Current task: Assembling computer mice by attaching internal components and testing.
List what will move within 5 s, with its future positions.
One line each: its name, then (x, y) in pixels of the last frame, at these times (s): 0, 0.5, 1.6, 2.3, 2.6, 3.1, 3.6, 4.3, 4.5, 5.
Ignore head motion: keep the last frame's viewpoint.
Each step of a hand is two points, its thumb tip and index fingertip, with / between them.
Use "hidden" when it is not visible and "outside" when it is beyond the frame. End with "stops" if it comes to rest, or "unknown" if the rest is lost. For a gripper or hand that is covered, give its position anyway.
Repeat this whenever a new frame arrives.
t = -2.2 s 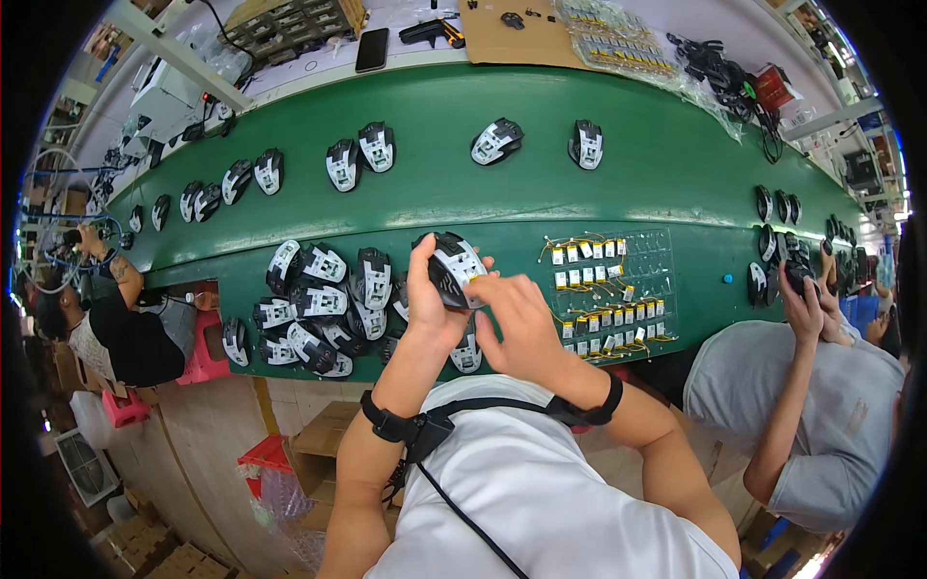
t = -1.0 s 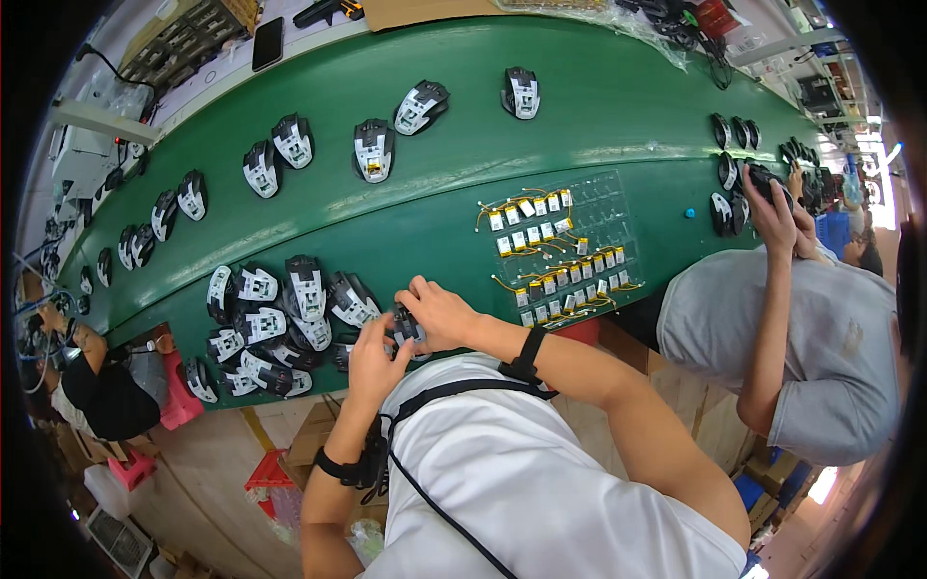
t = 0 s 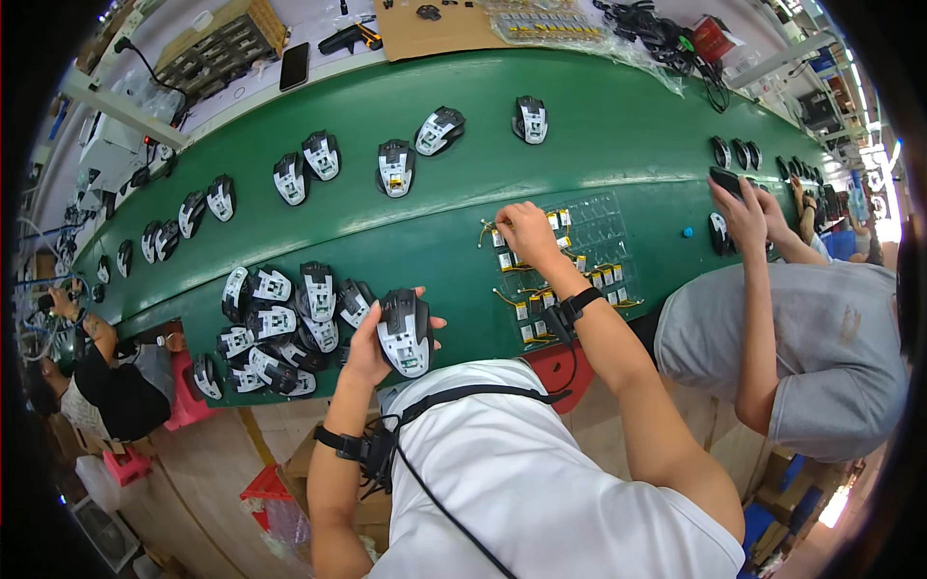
black and silver computer mouse: (404, 333) (403, 294) (380, 295) (364, 295) (367, 293) (326, 312) (319, 337) (318, 366) (309, 340) (326, 296)
small silver battery with yellow tape and wires: hidden hidden (438, 333) (431, 338) (427, 340) (420, 345) (405, 398) (403, 405) (402, 406) (359, 308)
left hand: (373, 299)/(421, 290) (366, 267)/(412, 250) (323, 280)/(371, 254) (316, 280)/(351, 268) (310, 278)/(349, 266) (255, 334)/(295, 251) (267, 402)/(277, 275) (290, 448)/(263, 295) (247, 386)/(270, 277) (249, 292)/(303, 253)
right hand: (503, 228)/(501, 220) (499, 229)/(498, 226) (416, 342)/(421, 334) (397, 334)/(396, 329) (403, 347)/(392, 340) (386, 350)/(387, 332) (362, 366)/(358, 368) (353, 383)/(348, 385) (348, 375)/(344, 374) (350, 328)/(342, 290)

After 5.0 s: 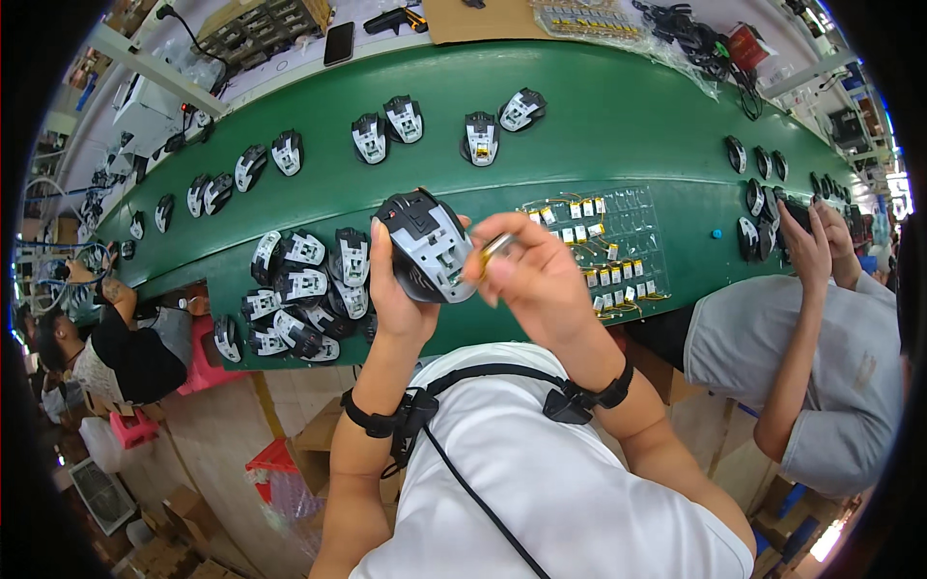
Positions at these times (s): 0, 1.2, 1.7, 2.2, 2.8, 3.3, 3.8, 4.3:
black and silver computer mouse: (427, 246) (403, 257) (401, 259) (405, 260) (351, 244) (392, 255) (401, 242) (443, 160)
small silver battery with yellow tape and wires: (495, 248) (434, 275) (423, 282) (429, 282) (383, 250) (409, 265) (413, 255) (450, 175)
left hand: (365, 226)/(424, 196) (361, 232)/(423, 223) (363, 226)/(423, 225) (383, 226)/(434, 226) (311, 242)/(360, 205) (353, 223)/(413, 223) (367, 211)/(420, 212) (440, 146)/(436, 143)
right hand: (499, 261)/(488, 227) (460, 295)/(452, 268) (451, 299)/(442, 273) (458, 300)/(465, 283) (430, 284)/(412, 260) (455, 296)/(427, 278) (452, 287)/(440, 255) (481, 301)/(478, 288)

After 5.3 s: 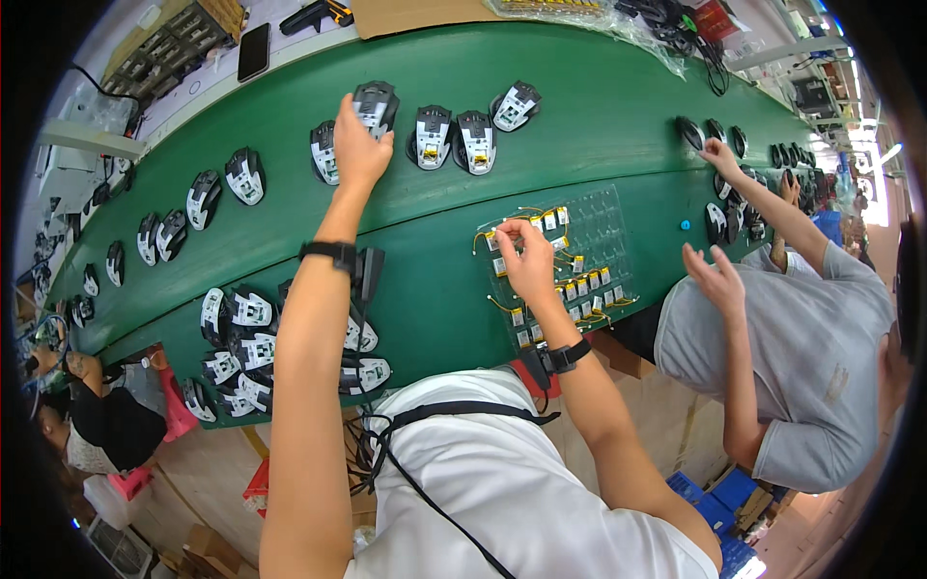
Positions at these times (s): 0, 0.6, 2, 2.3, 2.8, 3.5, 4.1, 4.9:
black and silver computer mouse: (374, 110) (427, 569) outside outside outside outside outside outside
small silver battery with yellow tape and wires: (511, 236) (519, 459) (477, 531) (477, 527) (477, 521) (476, 512) (466, 519) (478, 469)
left hand: (385, 132)/(348, 97) (424, 329)/(433, 247) (388, 303)/(431, 310) (383, 296)/(427, 301) (383, 299)/(433, 301) (375, 360)/(405, 283) (408, 359)/(408, 276) (355, 315)/(404, 278)
right hand: (500, 236)/(501, 233) (487, 333)/(489, 326) (466, 373)/(467, 373) (461, 365)/(461, 362) (455, 383)/(456, 372) (460, 360)/(453, 350) (466, 361)/(446, 350) (480, 360)/(464, 350)

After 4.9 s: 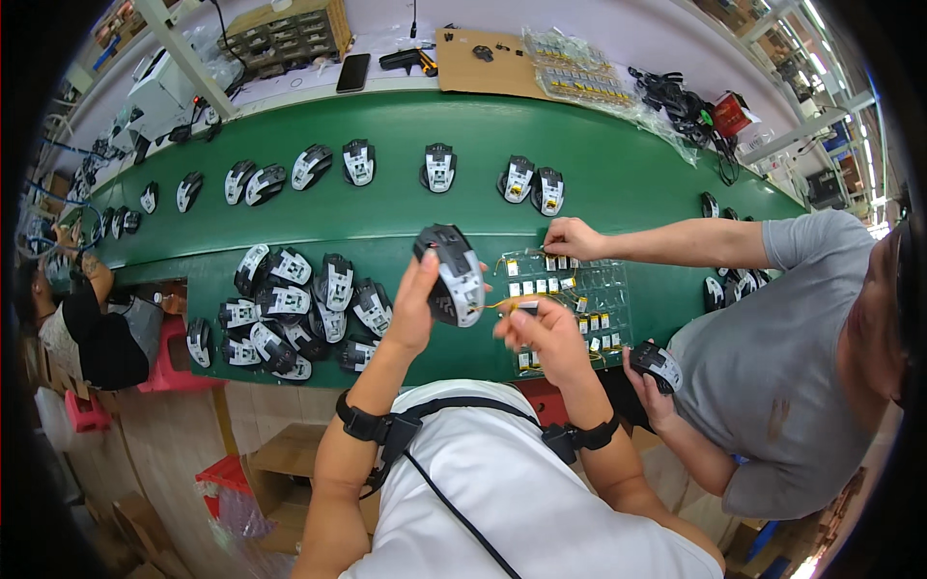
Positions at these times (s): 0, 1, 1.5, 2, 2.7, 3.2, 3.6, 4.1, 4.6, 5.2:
black and silver computer mouse: (450, 275) (429, 279) (445, 286) (416, 243) (422, 228) (416, 236) (443, 250) (460, 259) (472, 227) (502, 163)
small silver battery with yellow tape and wires: (526, 305) (461, 305) (471, 310) (468, 264) (410, 233) (411, 244) (431, 256) (453, 251) (473, 247) (491, 203)
left hand: (421, 250)/(461, 244) (413, 245)/(460, 254) (433, 251)/(476, 263) (414, 240)/(420, 210) (349, 198)/(405, 204) (353, 204)/(398, 217) (377, 215)/(417, 228) (408, 230)/(430, 247) (453, 227)/(465, 236) (508, 188)/(482, 179)
right hand: (506, 327)/(492, 320) (474, 321)/(470, 305) (472, 322)/(486, 308) (469, 277)/(468, 272) (411, 292)/(425, 243) (407, 295)/(410, 253) (422, 292)/(424, 256) (423, 299)/(430, 269) (466, 291)/(470, 257) (489, 327)/(491, 315)

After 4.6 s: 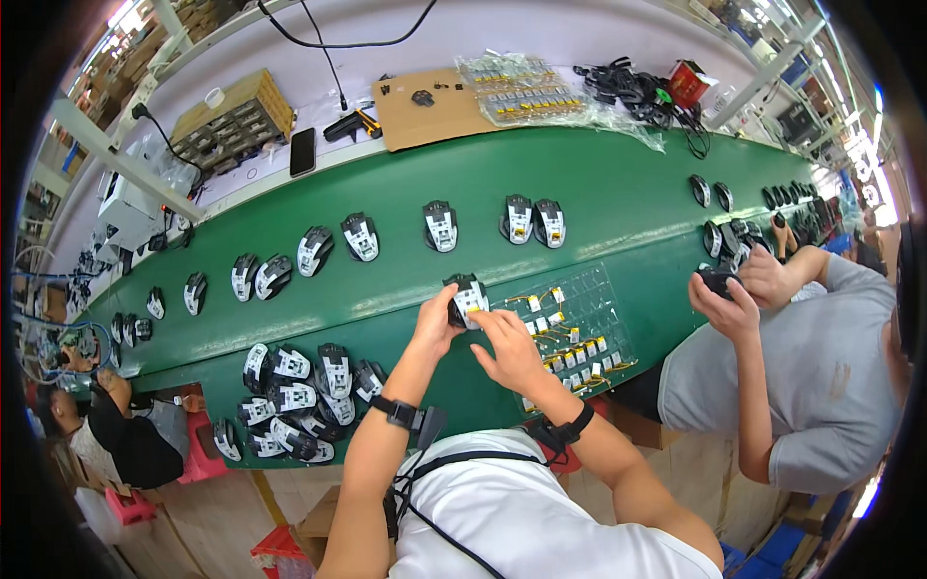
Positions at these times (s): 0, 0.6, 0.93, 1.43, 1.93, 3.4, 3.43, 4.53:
black and silver computer mouse: (466, 300) (483, 214) (490, 232) stops
black and silver computer mouse: (440, 226) (440, 226) (433, 220) (430, 243) (414, 325) (398, 399) stops
small silver battery with yellow tape and wires: (474, 308) (486, 267) (492, 244) stops
small silver battery with yellow tape and wires: (506, 319) (506, 319) (506, 319) (493, 313) (490, 355) (480, 368) (480, 370) (421, 445)
left hand: (453, 284)/(466, 287) (498, 226)/(471, 220) (451, 213)/(440, 204) (443, 257)/(418, 223) (396, 314)/(417, 288) (372, 381)/(411, 339) (370, 379)/(409, 337) (360, 363)/(389, 305)
right hand: (477, 347)/(473, 318) (507, 369)/(506, 356) (527, 328)/(529, 319) (485, 327)/(484, 315) (482, 331)/(481, 329) (466, 339)/(472, 333) (465, 339)/(471, 334) (450, 407)/(452, 397)

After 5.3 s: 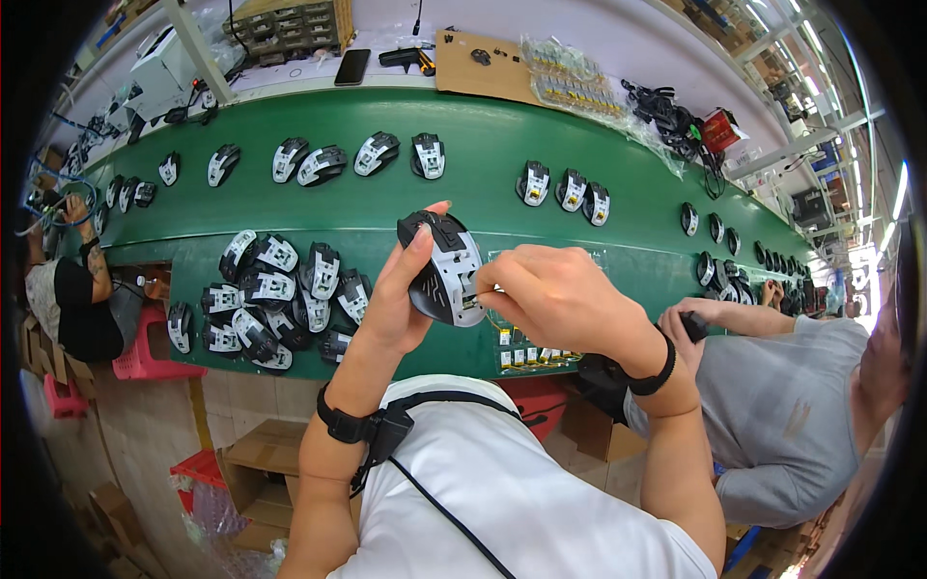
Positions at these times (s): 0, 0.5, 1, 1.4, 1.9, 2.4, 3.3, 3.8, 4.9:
black and silver computer mouse: (443, 268) (437, 272) (439, 273) (442, 280) (432, 279) (427, 277) (409, 267) (393, 280) (373, 273)
small silver battery with yellow tape and wires: hidden hidden hidden hidden hidden (474, 327) (437, 342) (417, 350) (419, 353)
left hand: (414, 227)/(446, 208) (425, 233)/(443, 220) (425, 230)/(448, 229) (425, 235)/(450, 237) (416, 238)/(438, 235) (406, 235)/(431, 233) (392, 252)/(424, 204) (390, 295)/(397, 206) (369, 275)/(379, 218)
right hand: (489, 301)/(500, 289) (481, 309)/(487, 299) (470, 304)/(477, 293) (469, 312)/(476, 300) (458, 310)/(458, 299) (444, 331)/(452, 312) (449, 320)/(454, 294) (425, 319)/(409, 301) (410, 320)/(400, 306)

